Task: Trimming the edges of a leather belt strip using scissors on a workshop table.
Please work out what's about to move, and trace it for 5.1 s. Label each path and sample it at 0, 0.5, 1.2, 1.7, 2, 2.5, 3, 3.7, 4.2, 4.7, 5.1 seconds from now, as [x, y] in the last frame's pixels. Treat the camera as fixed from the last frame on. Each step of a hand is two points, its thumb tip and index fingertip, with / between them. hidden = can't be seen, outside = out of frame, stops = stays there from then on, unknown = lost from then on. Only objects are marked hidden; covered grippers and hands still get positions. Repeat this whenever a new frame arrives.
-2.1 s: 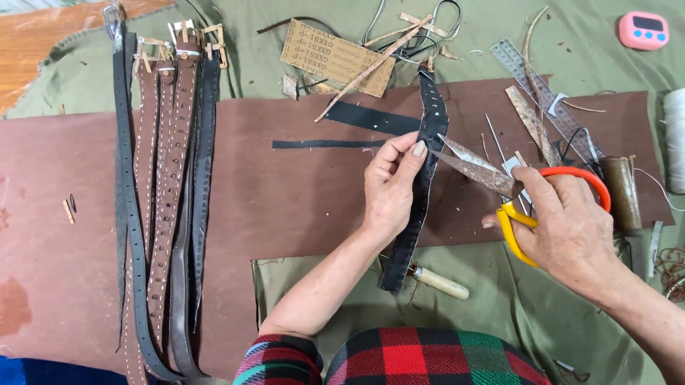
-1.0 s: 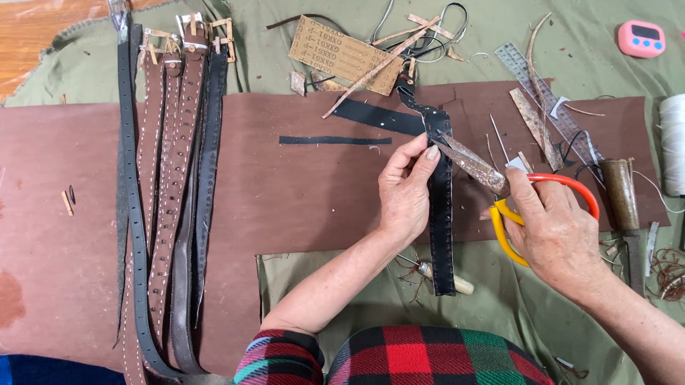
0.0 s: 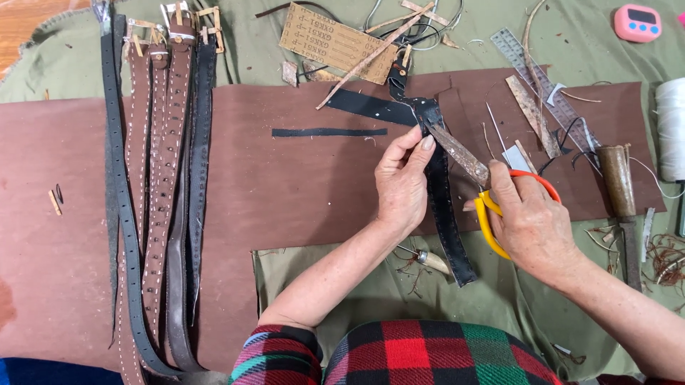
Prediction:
scissors with red and yellow handles: [487, 182] [482, 180] [476, 174] [514, 185] [532, 135] [527, 166] [500, 214] [489, 204] [472, 206] [466, 204] [466, 204]
left hand: [429, 145]/[420, 129] [426, 141]/[417, 127] [420, 138]/[409, 124] [427, 136]/[425, 118] [439, 145]/[440, 125] [440, 149]/[438, 129] [435, 143]/[430, 120] [436, 143]/[430, 123] [430, 142]/[427, 123] stops
right hand: [471, 204]/[495, 165] [473, 202]/[489, 163] [486, 186]/[485, 163] [495, 187]/[493, 163] [519, 140]/[503, 134] [574, 185]/[492, 179] [559, 246]/[470, 228] [481, 243]/[494, 230] [447, 243]/[479, 196] [442, 237]/[479, 192] [441, 236]/[480, 190]

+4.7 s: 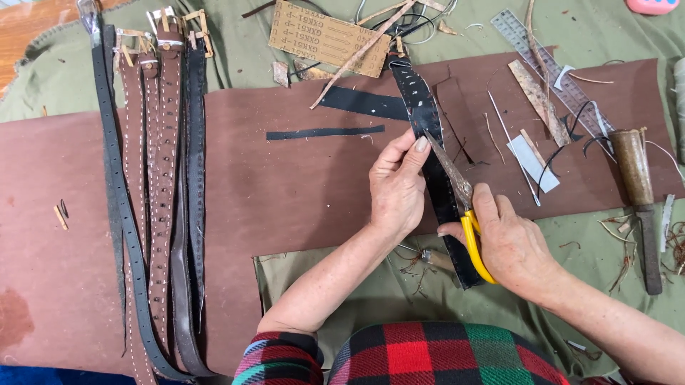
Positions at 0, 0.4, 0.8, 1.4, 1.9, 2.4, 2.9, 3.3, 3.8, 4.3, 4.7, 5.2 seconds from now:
scissors with red and yellow handles: [466, 201] [465, 201] [463, 195] [461, 188] [460, 185] [510, 204] [534, 220] [530, 226] [529, 229] [522, 229] stops
black stitched leather belt strip with buckle: [433, 166] [433, 166] [431, 166] [428, 163] [426, 161] [430, 157] [436, 170] [434, 177] [433, 177] [430, 179] stops
left hand: [425, 145]/[419, 126] [423, 146]/[418, 125] [420, 140]/[415, 123] [415, 136]/[409, 121] [413, 134]/[407, 118] [427, 143]/[432, 128] [426, 160]/[439, 151] [426, 167]/[442, 163] [425, 168]/[439, 166] stops
right hand: [442, 236]/[479, 189] [440, 235]/[479, 186] [449, 220]/[474, 182] [465, 206]/[469, 178] [454, 203]/[463, 178] [524, 220]/[487, 226] [550, 238]/[514, 248] [585, 232]/[513, 255] [552, 251]/[510, 260] [552, 235]/[505, 263] [543, 234]/[505, 262] [530, 251]/[506, 258]

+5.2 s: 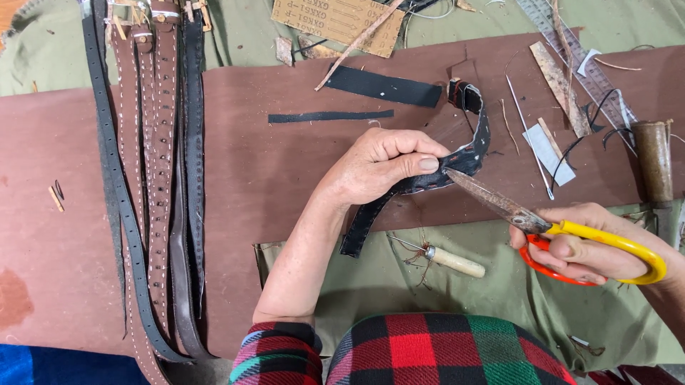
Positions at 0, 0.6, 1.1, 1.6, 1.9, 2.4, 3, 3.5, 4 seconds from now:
scissors with red and yellow handles: [532, 222] [522, 226] [520, 222] [526, 225] [524, 225] [519, 223] stops
left hand: [435, 162]/[449, 160] [436, 157]/[449, 157] [435, 145]/[450, 146] [437, 144]/[453, 142] [436, 144]/[452, 143] [436, 148]/[453, 144] [431, 154]/[443, 156] stops
right hand: [541, 246]/[514, 252] [532, 249]/[503, 251] [507, 266]/[532, 231] [540, 238]/[498, 249] [608, 245]/[494, 255] [606, 228]/[514, 272] [583, 228]/[495, 251] [527, 238]/[495, 252] [530, 243]/[499, 253]

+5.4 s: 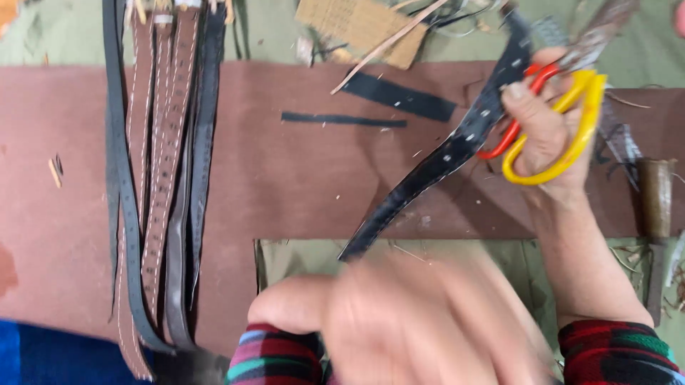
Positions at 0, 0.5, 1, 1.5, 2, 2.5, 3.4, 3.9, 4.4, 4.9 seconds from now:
scissors with red and yellow handles: [567, 71] [545, 66] [573, 59] [574, 60] [530, 143] [495, 229] [489, 225] stops
black stitched leather belt strip with buckle: [467, 137] [446, 137] [463, 133] [456, 136] [422, 147] [424, 152] [423, 154] [423, 151] [425, 152] [423, 157]
right hand: [512, 89]/[543, 56] [493, 85]/[530, 52] [517, 79]/[555, 47] [518, 76]/[553, 45] [566, 157]/[497, 153] [558, 248]/[472, 250] [539, 239]/[467, 246] [555, 233]/[467, 249] [543, 236]/[466, 245] [516, 232]/[472, 245]

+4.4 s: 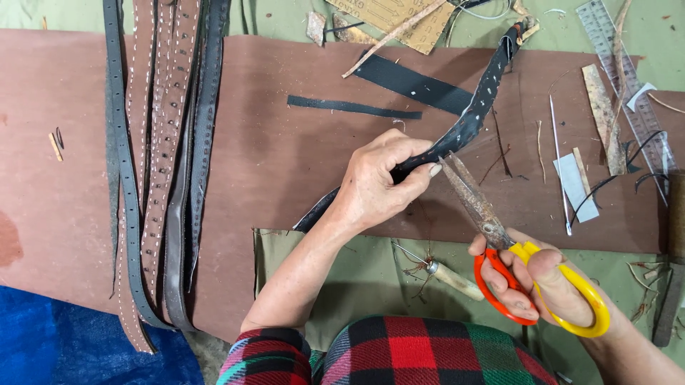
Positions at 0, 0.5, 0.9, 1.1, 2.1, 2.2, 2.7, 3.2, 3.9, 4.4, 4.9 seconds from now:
left hand: [429, 168]/[436, 159] [424, 169]/[430, 167] [428, 170]/[421, 174] [428, 169]/[421, 173] [421, 170]/[431, 170] [417, 171]/[428, 171] [426, 169]/[421, 178] [419, 160]/[416, 176] [422, 166]/[424, 179] [415, 165]/[415, 176] [416, 165]/[426, 170]
right hand: [556, 258]/[470, 253] [527, 248]/[477, 253] [506, 256]/[478, 250] [501, 244]/[477, 252] [510, 251]/[475, 251] [497, 251]/[496, 256] [518, 240]/[479, 257] [473, 261]/[497, 240] [491, 251]/[475, 252] [466, 254]/[492, 245] [464, 245]/[472, 246]

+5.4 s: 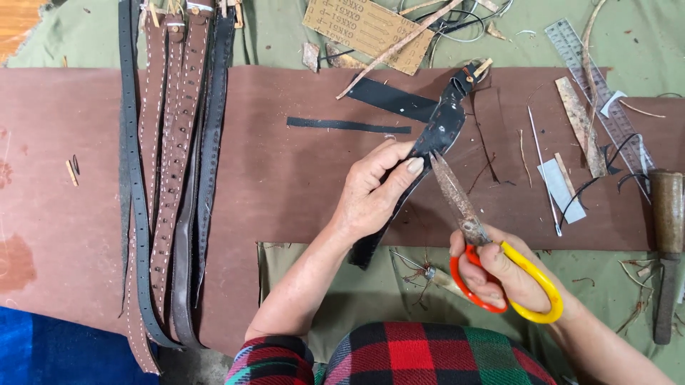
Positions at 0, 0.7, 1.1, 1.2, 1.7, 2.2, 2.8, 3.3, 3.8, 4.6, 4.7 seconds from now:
scissors with red and yellow handles: [474, 232] [471, 235] [469, 236] [467, 237] [461, 234] [464, 229] [467, 227] [477, 233] [498, 249] [497, 264] [499, 268]
black stitched leather belt strip with buckle: [421, 155] [423, 152] [423, 152] [423, 153] [424, 156] [425, 154] [427, 156] [422, 156] [424, 176] [420, 201] [420, 204]
left hand: [416, 162]/[430, 149] [420, 163]/[428, 139] [420, 162]/[427, 140] [421, 163]/[426, 141] [421, 165]/[424, 144] [420, 163]/[425, 146] [423, 163]/[430, 150] [417, 166]/[426, 148] [415, 187]/[428, 183] [411, 207]/[424, 207] [411, 210]/[424, 210]
right hand: [486, 249]/[454, 256] [493, 252]/[451, 261] [495, 246]/[451, 264] [491, 245]/[447, 264] [460, 249]/[440, 251] [458, 244]/[442, 248] [458, 240]/[446, 252] [496, 248]/[456, 256] [533, 260]/[482, 277] [509, 272]/[486, 297] [507, 277]/[487, 300]

